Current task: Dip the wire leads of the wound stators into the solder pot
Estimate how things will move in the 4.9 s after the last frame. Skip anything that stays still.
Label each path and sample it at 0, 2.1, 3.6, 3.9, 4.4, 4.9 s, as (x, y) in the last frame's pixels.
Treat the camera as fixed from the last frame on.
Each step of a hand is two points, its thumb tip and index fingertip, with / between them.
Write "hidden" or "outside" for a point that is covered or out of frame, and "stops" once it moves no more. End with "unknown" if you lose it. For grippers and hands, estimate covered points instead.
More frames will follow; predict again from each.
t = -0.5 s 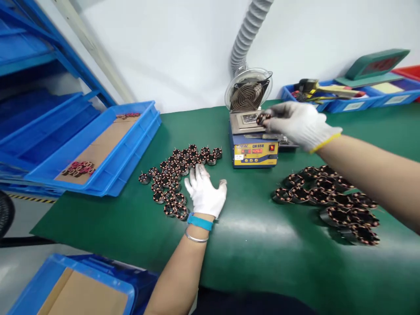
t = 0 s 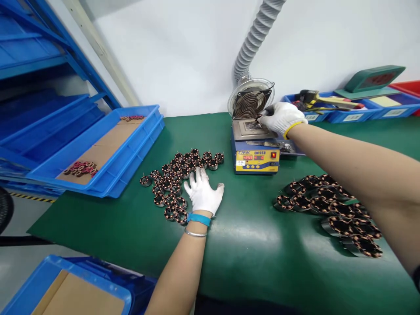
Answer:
copper-wound stator: (264, 117) (283, 203) stops
copper-wound stator: hidden (250, 215) (262, 208) (265, 206) (263, 168) (263, 111)
left hand: (218, 183)/(202, 168) (258, 220)/(253, 194) (234, 197)/(231, 206) (256, 209)/(245, 218) (242, 200)/(239, 211) (269, 221)/(260, 225)
right hand: (258, 117)/(265, 117) (252, 217)/(249, 197) (261, 213)/(262, 197) (264, 210)/(264, 193) (262, 172)/(265, 158) (258, 119)/(267, 111)

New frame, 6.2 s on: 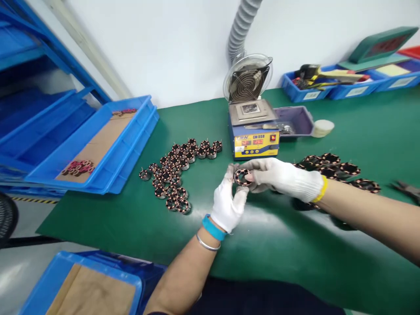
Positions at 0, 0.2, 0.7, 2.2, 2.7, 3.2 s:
copper-wound stator: (242, 177) (256, 117) (259, 97) (275, 183) stops
copper-wound stator: hidden hidden hidden (222, 184) (246, 197) (254, 196)
left hand: (241, 185)/(230, 163) (228, 180)/(211, 164) (218, 180)/(202, 168) (229, 191)/(220, 173) (253, 204)/(250, 188) (244, 209)/(246, 213)

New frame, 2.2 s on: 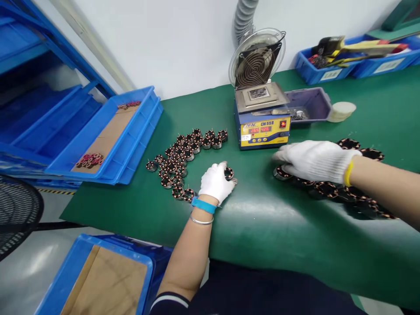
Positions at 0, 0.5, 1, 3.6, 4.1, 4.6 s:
copper-wound stator: (228, 174) (252, 187) (261, 186) (234, 164) (276, 81) (270, 85)
left hand: (235, 181)/(225, 163) (259, 194)/(256, 178) (249, 198)/(252, 202) (241, 173)/(224, 153) (230, 170)/(214, 157) (230, 175)/(212, 162)
right hand: (276, 166)/(273, 162) (255, 186)/(244, 174) (258, 191)/(258, 174) (231, 161)/(227, 160) (276, 84)/(288, 75) (267, 84)/(275, 79)

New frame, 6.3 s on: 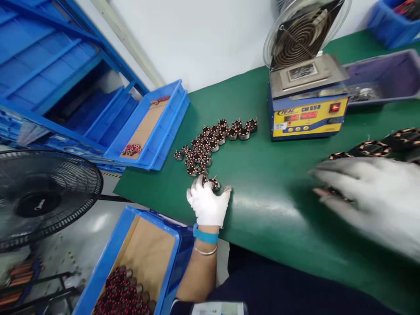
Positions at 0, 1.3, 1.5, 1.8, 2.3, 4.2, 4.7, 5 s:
copper-wound stator: (336, 191) hidden hidden hidden hidden hidden (353, 193) (353, 193)
copper-wound stator: (213, 185) (306, 179) (305, 181) (306, 180) (307, 180) (262, 160) (294, 101) (311, 57)
left hand: (225, 187)/(216, 187) (286, 167)/(283, 176) (297, 172)/(280, 188) (303, 183)/(286, 191) (295, 182)/(282, 194) (278, 170)/(265, 150) (264, 165)/(249, 144) (239, 157)/(221, 148)
right hand: (301, 198)/(292, 186) (304, 183)/(304, 165) (301, 189)/(300, 169) (304, 187)/(302, 167) (306, 188)/(303, 167) (261, 161)/(258, 147) (283, 123)/(281, 110) (305, 57)/(318, 46)

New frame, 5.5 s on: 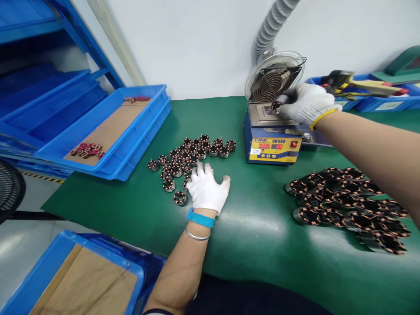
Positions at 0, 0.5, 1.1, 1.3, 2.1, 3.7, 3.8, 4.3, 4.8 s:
copper-wound stator: (279, 105) (279, 105) (273, 191) (284, 204) hidden (289, 205) stops
copper-wound stator: hidden hidden (224, 180) (234, 187) (268, 204) (295, 90) (285, 95) (280, 100) (254, 163)
left hand: (222, 176)/(208, 164) (235, 180)/(225, 166) (226, 184)/(221, 174) (242, 200)/(227, 170) (259, 221)/(255, 225) (266, 206)/(266, 206) (266, 206)/(266, 204) (271, 207)/(266, 194) (259, 192)/(243, 169)
right hand: (277, 104)/(286, 101) (277, 103)/(285, 103) (274, 188)/(268, 185) (284, 199)/(277, 191) (267, 210)/(267, 190) (286, 93)/(305, 91) (278, 95)/(292, 93) (276, 106)/(282, 95) (254, 159)/(256, 144)

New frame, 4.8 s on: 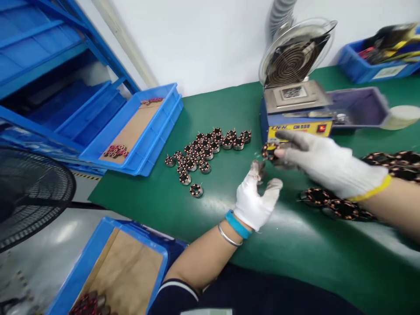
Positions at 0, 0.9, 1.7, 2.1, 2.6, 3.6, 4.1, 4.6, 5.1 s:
copper-wound stator: (271, 153) (297, 89) (297, 85) (295, 85) (286, 138) (311, 181) hidden hidden hidden
copper-wound stator: hidden hidden hidden hidden (237, 166) (272, 202) (291, 194) (293, 195) (296, 192)
left hand: (278, 184)/(259, 160) (243, 168)/(225, 153) (259, 177)/(246, 160) (254, 174)/(240, 159) (245, 175)/(232, 158) (277, 210)/(282, 185) (269, 203)/(260, 205) (265, 182)/(257, 193) (290, 204)/(269, 212)
right hand: (271, 149)/(273, 133) (292, 95)/(300, 84) (288, 86)/(296, 81) (288, 85)/(297, 82) (286, 137)/(280, 134) (272, 205)/(270, 184) (289, 198)/(289, 181) (289, 196)/(290, 182) (292, 195)/(295, 179)

